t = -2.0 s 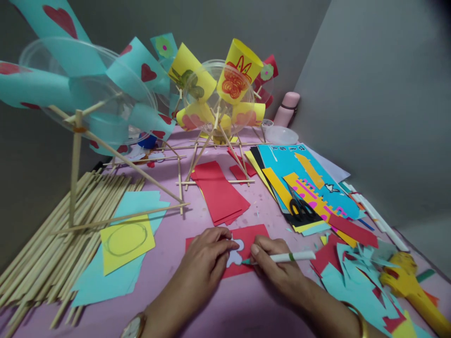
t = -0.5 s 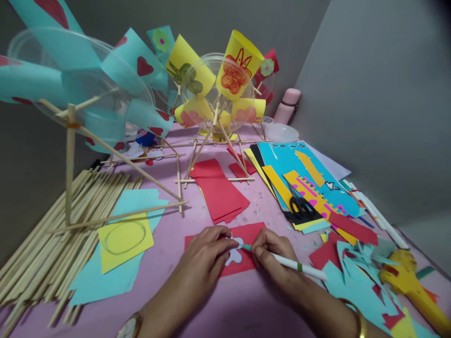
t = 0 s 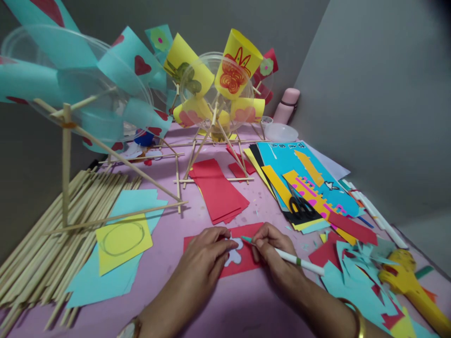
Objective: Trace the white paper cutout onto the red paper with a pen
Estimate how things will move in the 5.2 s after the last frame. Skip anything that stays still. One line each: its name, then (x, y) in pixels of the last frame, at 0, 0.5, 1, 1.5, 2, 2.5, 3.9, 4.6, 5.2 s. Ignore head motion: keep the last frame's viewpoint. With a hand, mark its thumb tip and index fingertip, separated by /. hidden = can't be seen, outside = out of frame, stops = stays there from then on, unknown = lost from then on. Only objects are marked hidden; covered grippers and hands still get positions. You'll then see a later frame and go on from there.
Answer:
white marker pen with green tip: (283, 254) (278, 274) (273, 276) (274, 276) (276, 276) (279, 274) (270, 282) (271, 278) (274, 284)
right hand: (255, 241)/(255, 250) (253, 265)/(253, 276) (248, 266)/(248, 278) (249, 266)/(251, 280) (250, 265)/(252, 281) (253, 265)/(255, 280) (247, 271)/(247, 284) (247, 265)/(247, 278) (248, 272)/(247, 287)

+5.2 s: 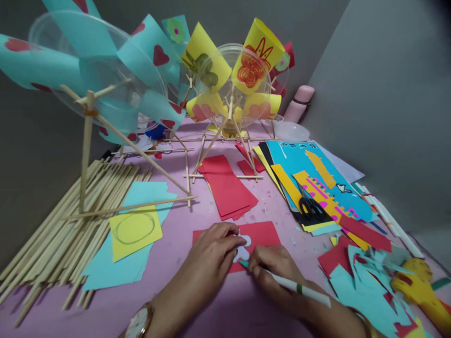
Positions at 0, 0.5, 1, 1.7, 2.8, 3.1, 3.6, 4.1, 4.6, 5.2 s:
white marker pen with green tip: (284, 282) (276, 284) (279, 281) (282, 277) (280, 264) (269, 265) (263, 267) (273, 258) (277, 225) (273, 230)
left hand: (236, 248)/(249, 245) (236, 249)/(250, 245) (237, 248)/(250, 245) (236, 248)/(249, 246) (237, 247)/(250, 245) (234, 249)/(245, 246) (228, 249)/(240, 240) (231, 255)/(244, 253) (229, 260)/(242, 248) (229, 256)/(241, 246)
right hand: (257, 268)/(256, 283) (249, 268)/(252, 286) (254, 266)/(257, 282) (256, 263)/(256, 276) (257, 241)/(252, 243) (247, 250)/(247, 247) (249, 250)/(243, 251) (254, 237)/(249, 235) (254, 223)/(255, 231) (253, 227)/(254, 235)

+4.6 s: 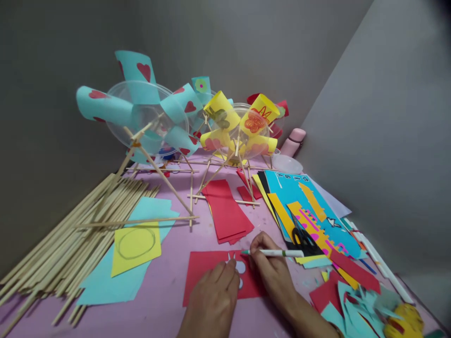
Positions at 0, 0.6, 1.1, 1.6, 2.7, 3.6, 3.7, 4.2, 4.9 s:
left hand: (224, 286)/(238, 275) (226, 281)/(237, 273) (221, 278)/(238, 270) (234, 280)/(239, 268) (232, 279)/(239, 270) (226, 277)/(239, 269) stops

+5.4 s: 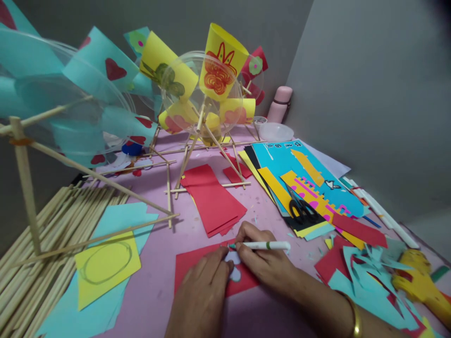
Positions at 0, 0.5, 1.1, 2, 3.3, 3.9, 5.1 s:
white marker pen with green tip: (259, 245) (259, 246) (260, 245) (264, 243) (264, 243) (273, 236) (255, 271)
left hand: (217, 276)/(231, 261) (217, 279)/(234, 263) (217, 279)/(233, 262) (221, 276)/(232, 262) (219, 275)/(232, 263) (219, 276)/(233, 264) (219, 286)/(235, 262)
right hand: (237, 245)/(241, 253) (240, 247)/(243, 254) (243, 250)/(244, 256) (246, 249)/(248, 252) (246, 249)/(247, 253) (251, 243)/(254, 248) (235, 260)/(222, 264)

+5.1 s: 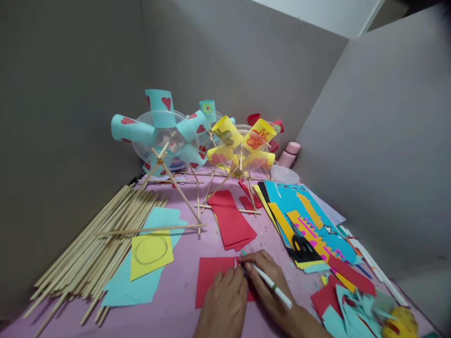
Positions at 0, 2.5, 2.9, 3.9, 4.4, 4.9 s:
white marker pen with green tip: (266, 278) (265, 253) (263, 253) (264, 249) (264, 248) (269, 248)
right hand: (251, 266)/(240, 268) (248, 252)/(251, 262) (247, 255)/(249, 263) (248, 248)/(249, 256) (248, 246)/(251, 257) (251, 245)/(254, 255)

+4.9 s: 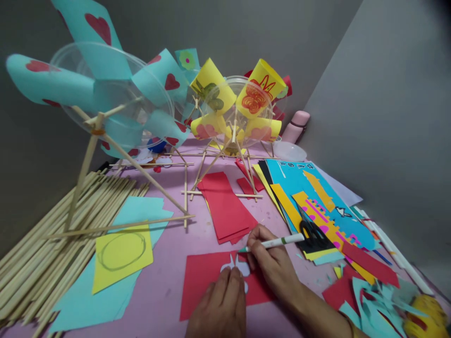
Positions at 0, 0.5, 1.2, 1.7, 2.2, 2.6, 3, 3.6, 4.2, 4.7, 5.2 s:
white marker pen with green tip: (271, 243) (273, 246) (270, 245) (270, 245) (269, 246) (268, 246) (271, 245) (269, 250) (267, 253) stops
right hand: (249, 239)/(252, 251) (250, 241)/(253, 254) (251, 243)/(252, 252) (250, 243)/(251, 252) (250, 244)/(251, 252) (248, 245)/(249, 252) (249, 240)/(251, 250) (247, 249)/(250, 258) (246, 254)/(249, 263) stops

